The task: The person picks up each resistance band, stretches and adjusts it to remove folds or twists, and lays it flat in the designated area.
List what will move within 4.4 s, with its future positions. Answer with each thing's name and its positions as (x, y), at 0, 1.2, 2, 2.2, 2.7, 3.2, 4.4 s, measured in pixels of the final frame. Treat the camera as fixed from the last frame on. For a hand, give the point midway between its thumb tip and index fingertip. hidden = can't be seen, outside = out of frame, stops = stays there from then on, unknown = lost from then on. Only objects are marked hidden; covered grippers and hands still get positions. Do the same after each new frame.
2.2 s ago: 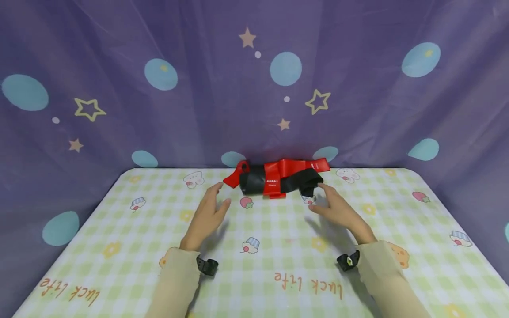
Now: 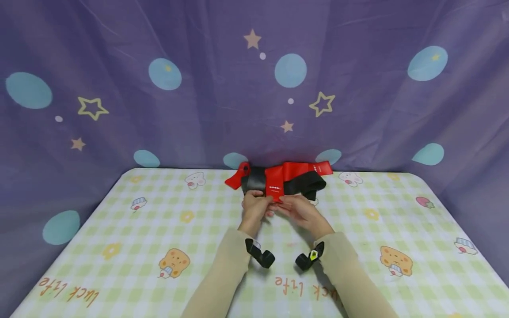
red resistance band: (274, 178) (274, 196) (271, 211) (271, 213) (267, 217) (268, 217) (233, 229)
left hand: (262, 196) (266, 226) (262, 249) (262, 251) (257, 260) (256, 271) (219, 287)
right hand: (272, 198) (275, 194) (270, 189) (269, 187) (269, 181) (270, 172) (237, 172)

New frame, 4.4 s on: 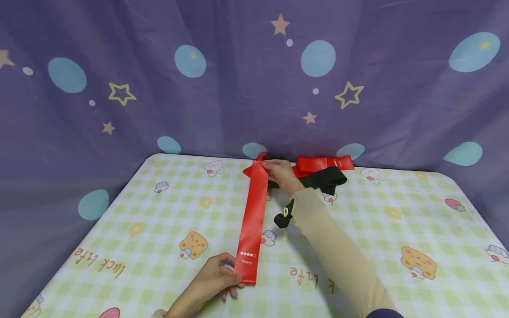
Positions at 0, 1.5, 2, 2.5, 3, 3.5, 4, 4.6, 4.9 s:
red resistance band: (254, 217) (241, 230) stops
left hand: (237, 272) (223, 266) (232, 253) (245, 236) (256, 217) (266, 212) (278, 205) (291, 201) (297, 198)
right hand: (256, 163) (246, 168) (262, 170) (277, 179) (294, 182) (295, 187) (298, 185) (314, 166) (319, 159)

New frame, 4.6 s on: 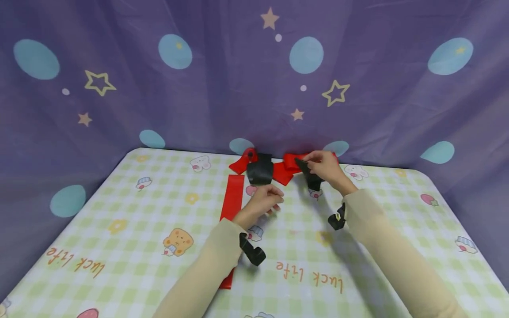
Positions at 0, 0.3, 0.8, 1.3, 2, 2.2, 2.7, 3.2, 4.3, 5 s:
black resistance band: (313, 178) (315, 175) (310, 171) (312, 165) (296, 188) (296, 196) (289, 207) (272, 196) (265, 195) (259, 210)
left hand: (278, 198) (284, 195) (297, 171) (297, 175) (283, 164) (281, 169) (263, 171) (251, 166) (240, 138) (238, 151)
right hand: (301, 162) (306, 156) (305, 154) (314, 139) (293, 157) (284, 163) (266, 169) (259, 183) (266, 225) (260, 252)

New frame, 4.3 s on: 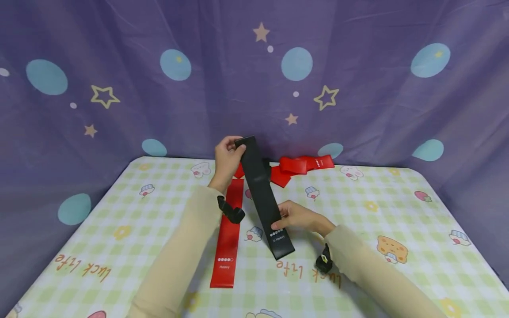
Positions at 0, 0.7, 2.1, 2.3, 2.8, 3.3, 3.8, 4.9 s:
black resistance band: (262, 195) (257, 210) (259, 229) stops
black resistance band: (266, 168) (266, 168) (266, 168) (266, 168) (266, 168) (266, 168) (277, 159) (276, 155)
left hand: (238, 143) (236, 155) (245, 184) (245, 180) (253, 180) (254, 179) (253, 180) (261, 169)
right hand: (265, 225) (260, 251) (259, 270) (258, 269) (262, 279) (264, 276) (266, 250) (269, 201)

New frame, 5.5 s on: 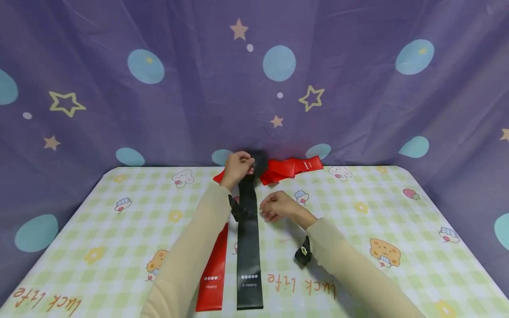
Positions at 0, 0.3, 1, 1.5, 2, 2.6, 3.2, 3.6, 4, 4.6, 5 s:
black resistance band: (258, 164) (259, 159) (261, 158) (261, 169) (263, 184) (266, 199) (261, 206) (263, 204) (274, 178) (278, 185) (281, 193)
left hand: (248, 161) (249, 154) (247, 147) (247, 150) (246, 168) (243, 177) (238, 179) (244, 183) (245, 186) (253, 190) (253, 204)
right hand: (256, 209) (258, 199) (261, 167) (260, 173) (261, 181) (266, 188) (262, 200) (263, 195) (286, 175) (294, 179) (299, 181)

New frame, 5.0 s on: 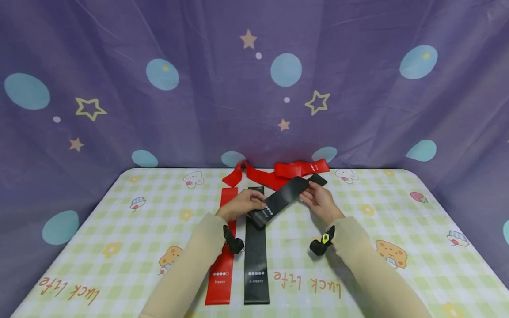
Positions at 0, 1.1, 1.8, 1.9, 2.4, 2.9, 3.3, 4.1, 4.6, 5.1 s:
black resistance band: (287, 193) (289, 212) (294, 229) (294, 230) (295, 239) (294, 243) (289, 238) (281, 237) (281, 238) (274, 239)
left hand: (261, 204) (271, 233) (281, 261) (281, 264) (286, 273) (287, 281) (281, 279) (275, 278) (273, 276) (266, 279)
right hand: (305, 183) (298, 182) (297, 183) (297, 184) (290, 189) (288, 191) (281, 186) (271, 186) (272, 187) (266, 188)

